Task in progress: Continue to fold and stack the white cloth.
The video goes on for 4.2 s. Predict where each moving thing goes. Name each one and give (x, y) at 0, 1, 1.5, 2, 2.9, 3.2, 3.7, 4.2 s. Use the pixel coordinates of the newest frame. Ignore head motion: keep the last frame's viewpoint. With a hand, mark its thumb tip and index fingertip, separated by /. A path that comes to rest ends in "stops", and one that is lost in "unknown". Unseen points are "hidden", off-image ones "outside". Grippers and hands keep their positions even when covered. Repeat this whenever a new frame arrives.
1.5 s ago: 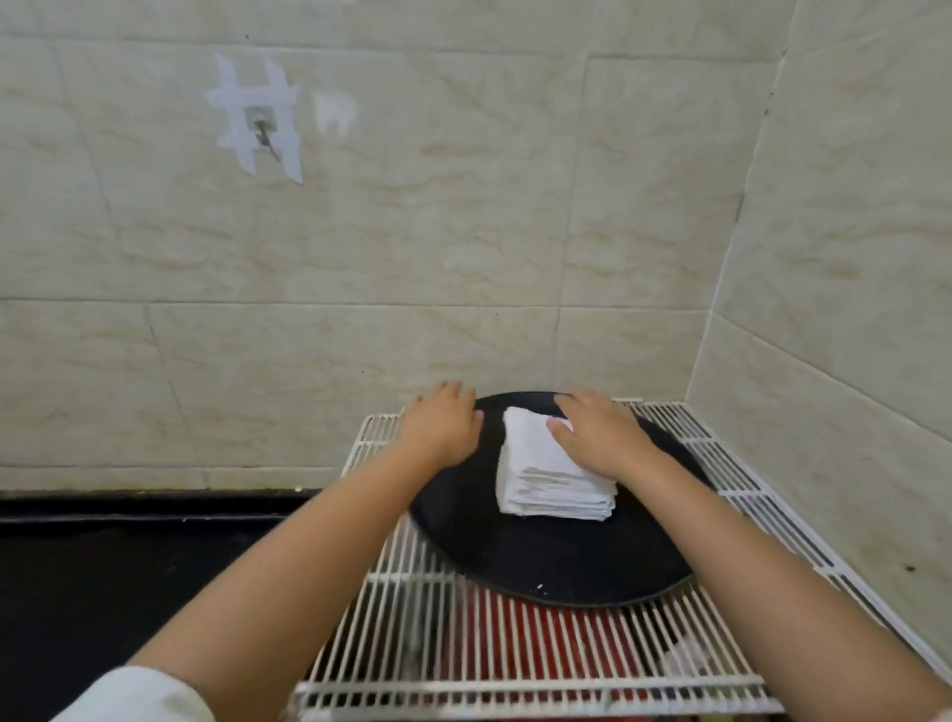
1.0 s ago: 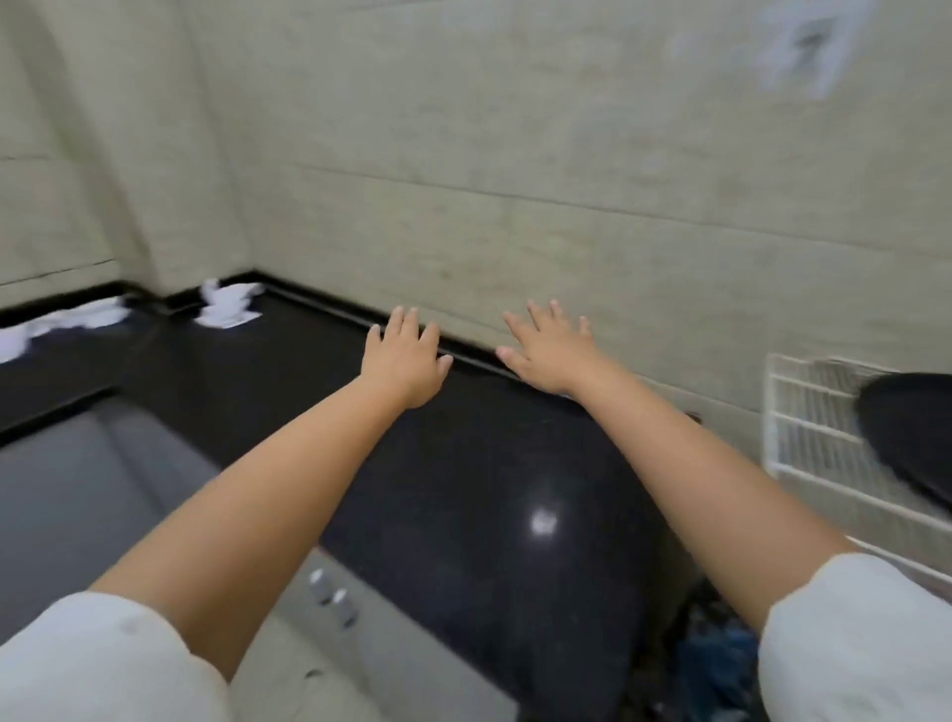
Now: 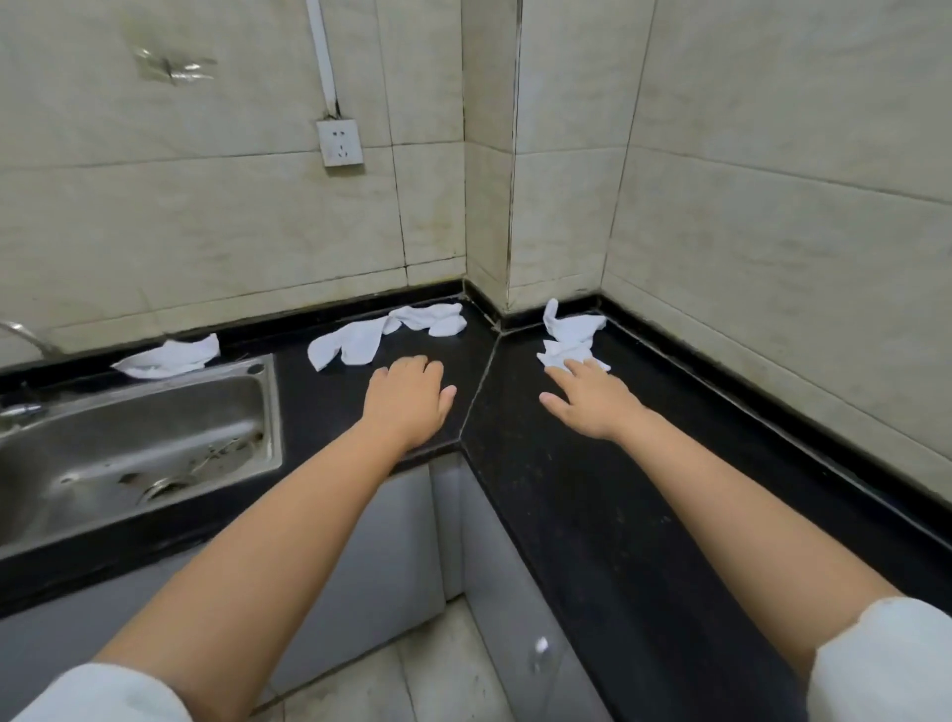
white cloth: (570, 356) (565, 361) (553, 363) (603, 432) (643, 544) (646, 543) (643, 548) (688, 502)
left hand: (450, 385)/(432, 375) (494, 348)/(495, 344) (529, 367)/(537, 352) (587, 366)/(580, 382) (601, 480)/(596, 483) (624, 455)/(623, 461) (628, 460)/(626, 464) (610, 458)/(593, 457)
right hand: (542, 393)/(546, 367) (559, 343)/(574, 347) (547, 380)/(548, 372) (667, 420)/(669, 429) (708, 594)/(699, 592) (742, 562)/(726, 562) (741, 576)/(730, 572) (730, 586)/(730, 562)

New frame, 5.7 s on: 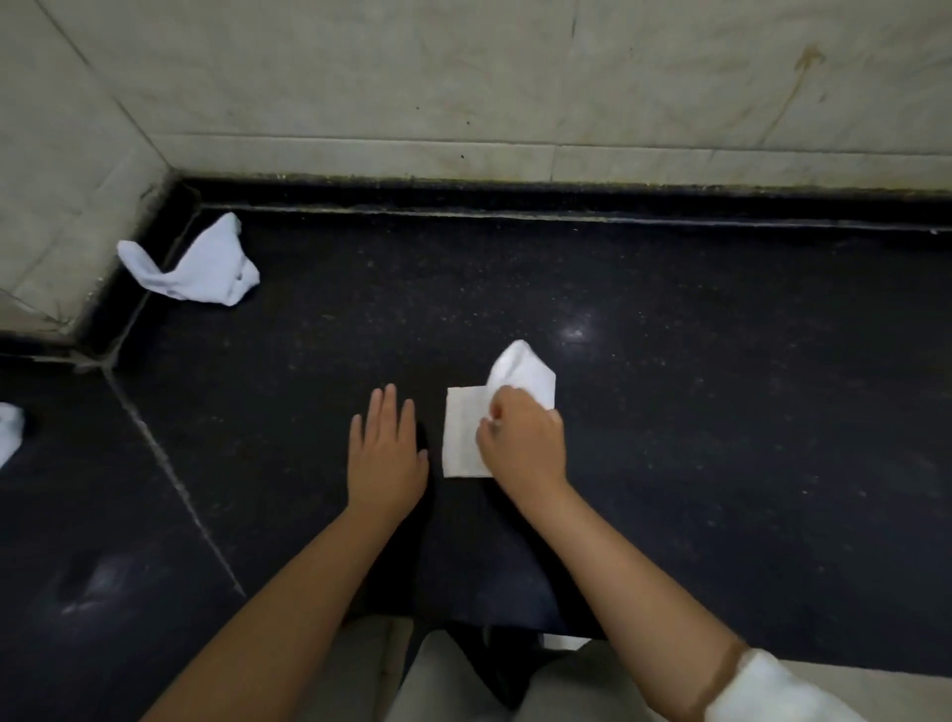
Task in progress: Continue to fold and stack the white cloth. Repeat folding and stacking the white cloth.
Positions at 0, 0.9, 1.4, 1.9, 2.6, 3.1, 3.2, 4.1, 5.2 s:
white cloth: (491, 409) (475, 430) (476, 419) (747, 519) outside hidden hidden outside hidden
left hand: (423, 438)/(403, 386) (419, 462)/(409, 434) (449, 522)/(447, 493) (727, 470)/(704, 457) outside unknown
right hand: (491, 417)/(491, 418) (497, 493)/(487, 470) (527, 452)/(519, 449) (741, 549)/(760, 517) unknown

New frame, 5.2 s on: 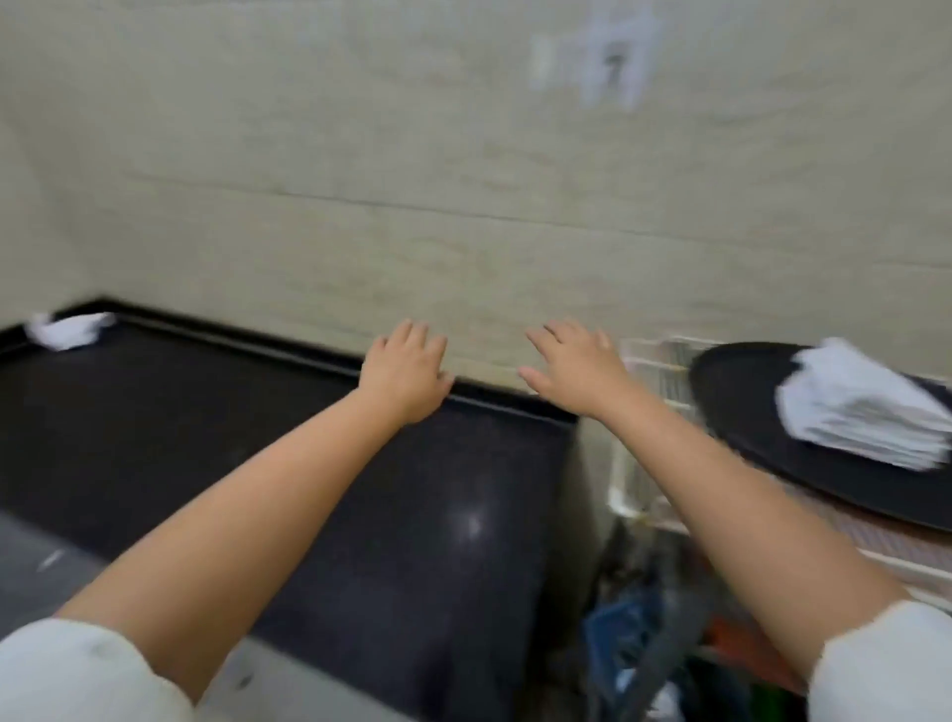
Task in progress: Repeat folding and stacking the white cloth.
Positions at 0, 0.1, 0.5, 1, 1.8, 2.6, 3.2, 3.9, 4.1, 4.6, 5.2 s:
white cloth: hidden outside outside outside outside outside outside (14, 434) (45, 437) (71, 445) (87, 386)
left hand: (454, 366)/(441, 330) (321, 381)/(309, 340) outside outside outside outside outside outside (27, 411)/(40, 414) (70, 410)/(89, 407) (66, 363)/(71, 366)
right hand: (520, 365)/(529, 326) (381, 382)/(394, 338) outside outside outside outside outside (33, 470)/(32, 479) (95, 435)/(98, 443) (130, 432)/(140, 434) (126, 382)/(136, 383)

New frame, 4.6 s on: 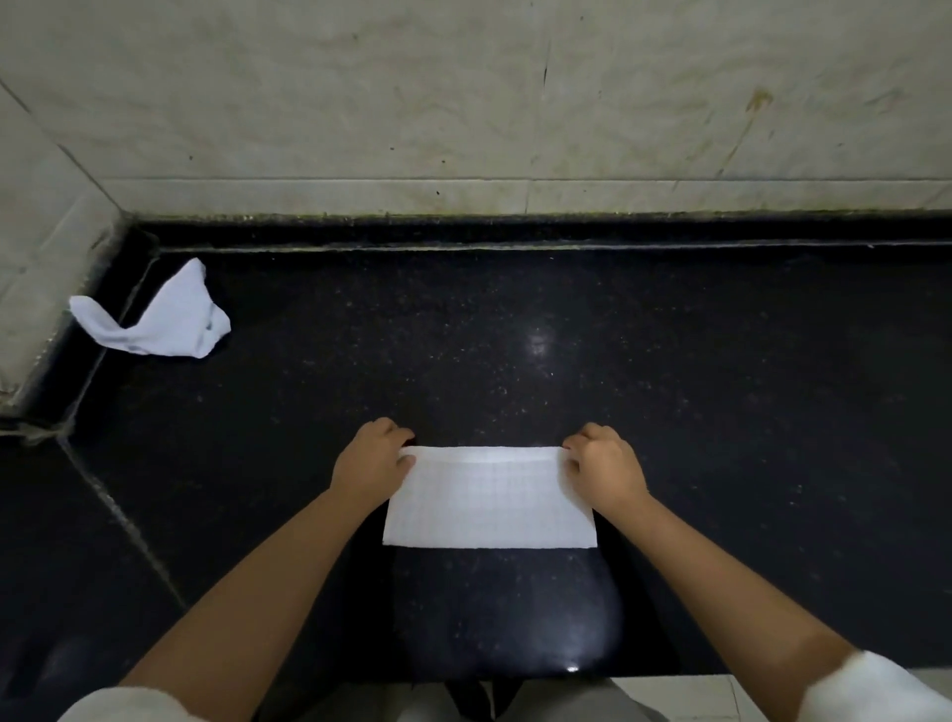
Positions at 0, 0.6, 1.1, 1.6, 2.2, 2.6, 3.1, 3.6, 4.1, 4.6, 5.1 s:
white cloth: (489, 497) (499, 412) (499, 457) (500, 455) (456, 451) (451, 453) (444, 454) (442, 452) (536, 479) outside outside
left hand: (411, 444)/(411, 424) (400, 381)/(403, 382) (404, 524)/(412, 513) (473, 453)/(452, 408) (404, 450)/(386, 407) (333, 510)/(329, 475) (325, 511)/(333, 466) (439, 539)/(439, 514) (495, 491)/(491, 492) outside outside
right hand: (581, 448)/(565, 440) (603, 387)/(590, 378) (581, 504)/(593, 502) (588, 475)/(607, 481) (481, 425)/(486, 407) (428, 520)/(415, 510) (404, 513)/(400, 495) (500, 554)/(481, 520) (584, 490)/(571, 479) outside outside

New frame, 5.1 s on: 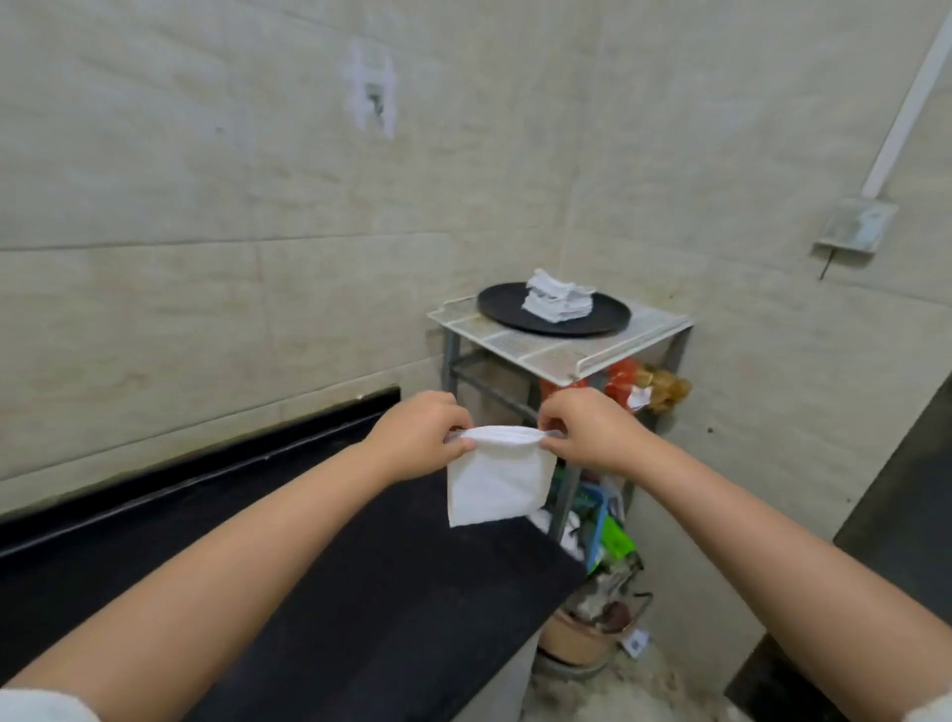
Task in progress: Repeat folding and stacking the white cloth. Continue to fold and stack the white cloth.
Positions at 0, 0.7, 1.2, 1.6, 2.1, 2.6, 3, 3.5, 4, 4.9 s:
white cloth: (498, 475) (589, 265) (572, 273) (575, 273) (574, 272) hidden hidden hidden hidden hidden
left hand: (477, 435)/(468, 432) (569, 238)/(566, 240) (565, 270)/(560, 269) (574, 275)/(563, 277) (551, 288)/(534, 286) (380, 400)/(319, 367) unknown
right hand: (537, 435)/(540, 436) (624, 239)/(608, 243) (595, 275)/(584, 276) (597, 277)/(590, 278) (587, 279)/(574, 269) (410, 374)/(364, 332) outside unknown

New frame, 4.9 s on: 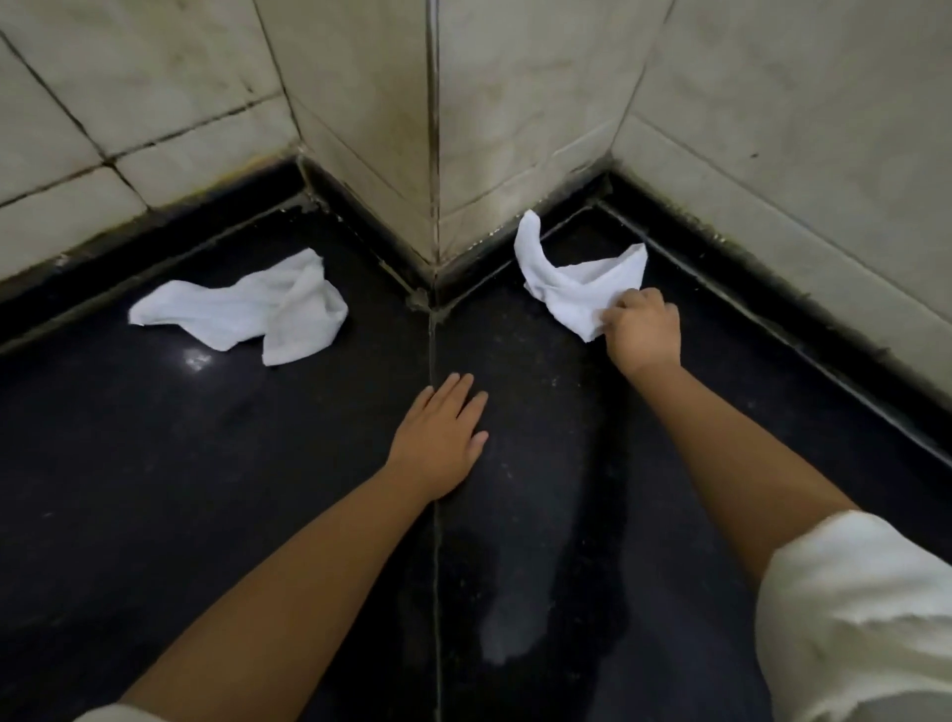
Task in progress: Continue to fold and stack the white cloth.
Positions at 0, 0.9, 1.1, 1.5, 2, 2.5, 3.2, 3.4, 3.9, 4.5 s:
white cloth: (583, 289) (695, 679) (684, 660) (897, 665) outside outside outside outside outside outside
left hand: (484, 424)/(483, 378) (643, 697)/(659, 637) (634, 658)/(623, 631) (912, 568)/(855, 547) outside outside/(804, 711) (782, 694)/(775, 664) (877, 694)/(887, 674) outside outside/(860, 702)
right hand: (617, 324)/(612, 315) outside outside/(757, 689) outside outside outside outside outside outside outside

